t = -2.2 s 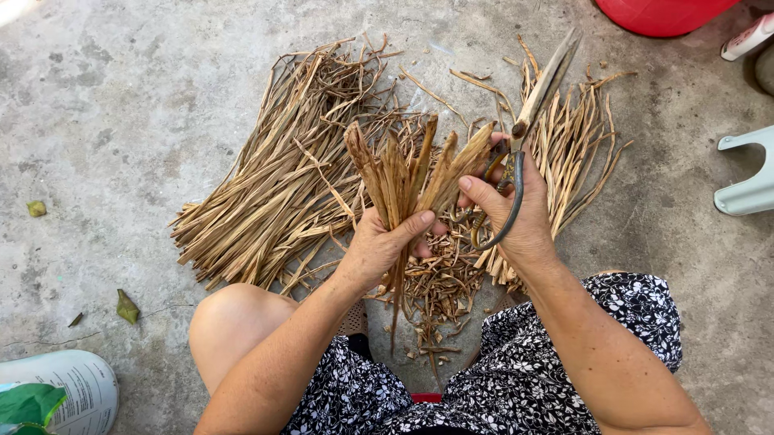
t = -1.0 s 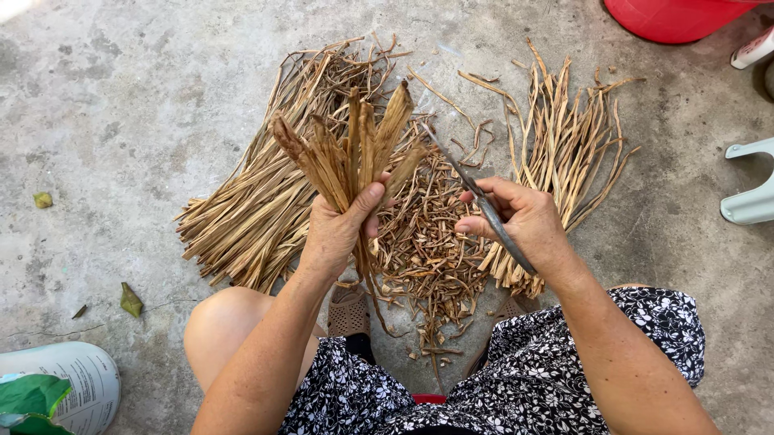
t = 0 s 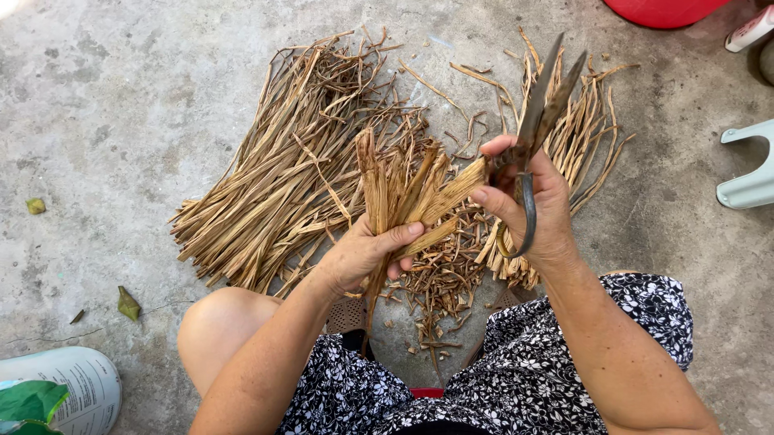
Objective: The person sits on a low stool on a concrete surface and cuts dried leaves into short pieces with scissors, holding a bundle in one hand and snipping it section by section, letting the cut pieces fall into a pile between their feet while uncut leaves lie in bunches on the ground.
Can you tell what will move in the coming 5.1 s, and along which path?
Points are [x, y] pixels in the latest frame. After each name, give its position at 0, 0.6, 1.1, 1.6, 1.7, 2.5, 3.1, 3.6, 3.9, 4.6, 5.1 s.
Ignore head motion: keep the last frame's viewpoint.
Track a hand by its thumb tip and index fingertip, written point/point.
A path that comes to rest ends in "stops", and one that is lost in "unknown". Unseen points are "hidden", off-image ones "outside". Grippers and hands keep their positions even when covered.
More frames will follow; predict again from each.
large metal scissors: [524, 151] [519, 152] [479, 188] [519, 163] [517, 165] [455, 193] [456, 203] [462, 195] [476, 201] [477, 198] [486, 189]
bundle of dried leaves: [393, 217] [397, 212] [362, 193] [397, 217] [399, 216] [384, 203] [379, 198] [370, 191] [360, 195] [347, 191] [355, 194]
left hand: [415, 227]/[424, 228] [425, 222]/[429, 218] [386, 198]/[392, 199] [422, 230]/[431, 216] [427, 228]/[434, 213] [411, 202]/[412, 184] [403, 197]/[410, 187] [397, 193]/[398, 181] [391, 197]/[392, 184] [372, 192]/[384, 183] [381, 199]/[387, 196]
right hand: [474, 194]/[490, 150] [476, 184]/[489, 151] [456, 219]/[462, 173] [466, 206]/[477, 161] [465, 204]/[478, 161] [422, 226]/[455, 169] [427, 233]/[439, 180] [433, 224]/[450, 169] [452, 233]/[463, 175] [450, 225]/[456, 192] [460, 226]/[468, 180]

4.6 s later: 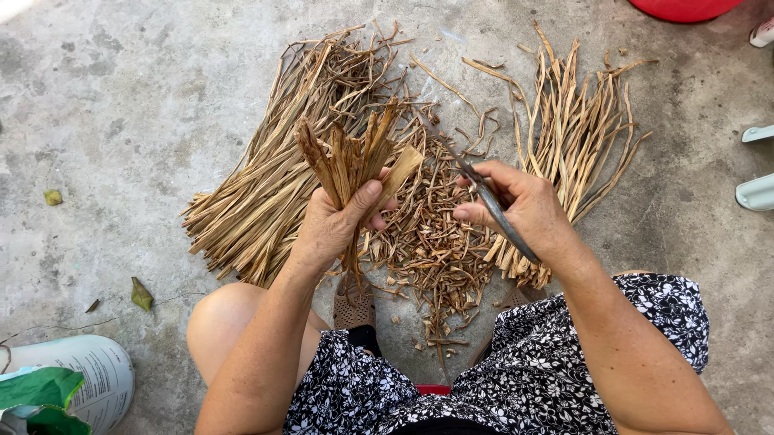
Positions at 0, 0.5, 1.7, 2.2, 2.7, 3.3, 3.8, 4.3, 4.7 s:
large metal scissors: [483, 190] [491, 180] [478, 201] [465, 210] [465, 209] [460, 215] [491, 189] [461, 194] [504, 172]
bundle of dried leaves: [351, 184] [359, 186] [360, 194] [374, 207] [367, 208] [390, 227] [376, 208] [421, 213] [404, 209]
left hand: [375, 184]/[388, 175] [385, 191]/[391, 189] [387, 199]/[397, 195] [401, 222]/[417, 215] [385, 212]/[409, 197] [410, 241]/[423, 248] [393, 215]/[412, 205] [446, 237]/[453, 226] [424, 221]/[438, 214]
right hand: [454, 217]/[461, 184] [464, 218]/[473, 171] [457, 238]/[459, 193] [450, 246]/[453, 200] [455, 248]/[451, 207] [455, 257]/[453, 206] [462, 214]/[467, 177] [444, 212]/[455, 181] [470, 200]/[483, 161]

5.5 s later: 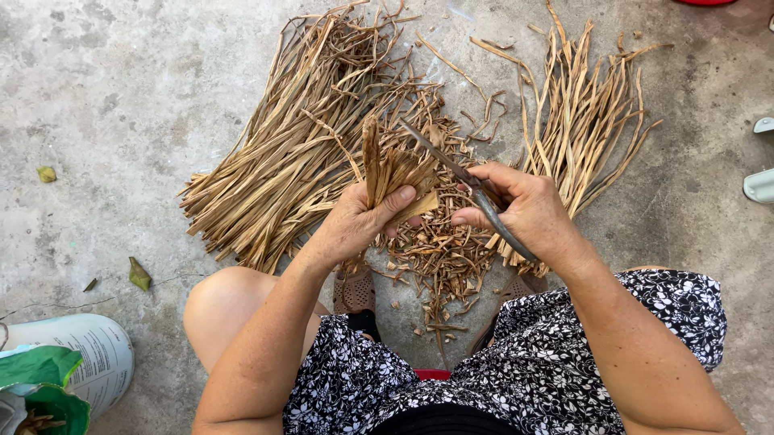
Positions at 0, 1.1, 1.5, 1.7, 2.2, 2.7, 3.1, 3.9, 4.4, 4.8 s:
large metal scissors: [474, 187] [488, 191] [485, 191] [475, 198] [468, 213] [463, 204] [459, 206] [490, 191] [479, 195] [498, 172]
bundle of dried leaves: [387, 185] [410, 209] [410, 210] [411, 207] [385, 175] [380, 172] [380, 171] [355, 171] [379, 180] [391, 191]
left hand: [410, 189]/[422, 193] [428, 229]/[433, 231] [432, 243]/[438, 217] [430, 239]/[434, 217] [410, 187]/[402, 169] [419, 188]/[394, 160] [415, 190]/[383, 155] [386, 180]/[390, 171] [401, 192]/[407, 189] [418, 217]/[418, 201]
right hand: [456, 222]/[464, 179] [469, 224]/[472, 182] [464, 222]/[469, 178] [460, 228]/[467, 178] [464, 253]/[467, 208] [454, 240]/[465, 196] [449, 241]/[460, 198] [468, 233]/[476, 187] [464, 235]/[467, 195] [471, 212]/[479, 167]

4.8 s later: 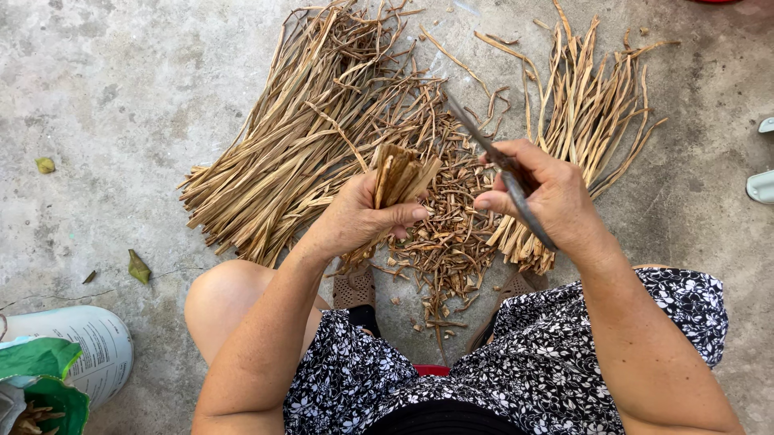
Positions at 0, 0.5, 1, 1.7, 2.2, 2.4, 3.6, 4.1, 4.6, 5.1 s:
large metal scissors: [502, 167] [460, 192] [505, 139] [562, 157] [459, 197] [449, 227] [545, 187] [538, 193] [534, 192] [559, 160]
bundle of dried leaves: [393, 185] [407, 188] [468, 180] [392, 133] [341, 119] [349, 130] [429, 178] [433, 186] [424, 189] [422, 191]
left hand: [420, 212]/[421, 196] [430, 199]/[411, 198] [476, 202]/[457, 107] [346, 79]/[362, 64] [316, 72]/[333, 64] [330, 81]/[351, 74] [440, 191]/[438, 195] [433, 203]/[429, 190] [426, 203]/[426, 194] [416, 208]/[405, 222]
right hand: [474, 207]/[483, 162] [453, 229]/[467, 174] [460, 179]/[484, 141] [499, 181]/[526, 149] [442, 222]/[444, 205] [439, 246]/[439, 230] [527, 219]/[540, 165] [521, 224]/[533, 181] [518, 216]/[523, 190] [541, 181]/[539, 160]

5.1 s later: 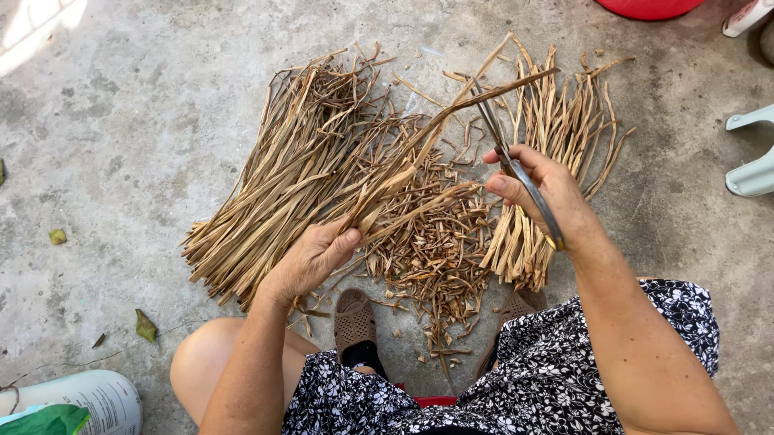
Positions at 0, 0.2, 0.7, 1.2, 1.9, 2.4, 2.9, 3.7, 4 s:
large metal scissors: [508, 157] [511, 154] [503, 165] [513, 160] [491, 165] [465, 197] [438, 223] [464, 187] [411, 232]
bundle of dried leaves: [363, 211] [360, 215] [354, 213] [359, 212] [373, 222] [315, 193] [314, 193] [282, 192] [245, 203]
left hand: [355, 232]/[351, 249] [356, 236]/[344, 261] [351, 229]/[352, 251] [352, 230]/[344, 256] [367, 242]/[371, 253] [313, 195]/[352, 210] [319, 196]/[353, 211] [272, 192]/[326, 204] [224, 202]/[296, 211]
right hand: [489, 183]/[489, 162] [495, 173]/[493, 156] [476, 200]/[498, 145] [486, 194]/[506, 145] [471, 202]/[475, 171] [455, 221]/[448, 214] [428, 247]/[427, 241] [457, 189]/[442, 203] [407, 226]/[399, 246]

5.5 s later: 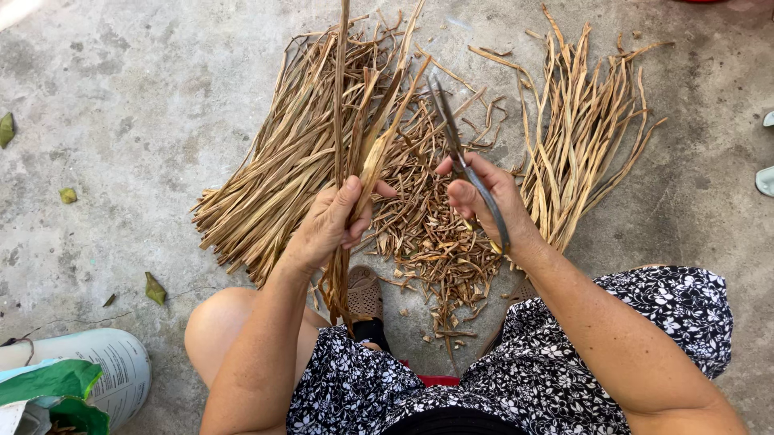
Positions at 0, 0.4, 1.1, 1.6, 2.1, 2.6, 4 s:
large metal scissors: [461, 163] [472, 163] [492, 153] [605, 150] outside outside hidden
bundle of dried leaves: [351, 179] [347, 171] [470, 167] [497, 184] [495, 89] [587, 163] [571, 171]
left hand: [354, 176]/[391, 196] [358, 164]/[383, 171] [474, 197]/[467, 153] [504, 242]/[506, 217] [509, 86]/[501, 96] [610, 166]/[602, 161] [390, 205]/[374, 179]
right hand: [454, 182]/[442, 172] [441, 203]/[448, 175] [454, 178]/[463, 151] [582, 118]/[591, 123] outside/[773, 152] outside unknown

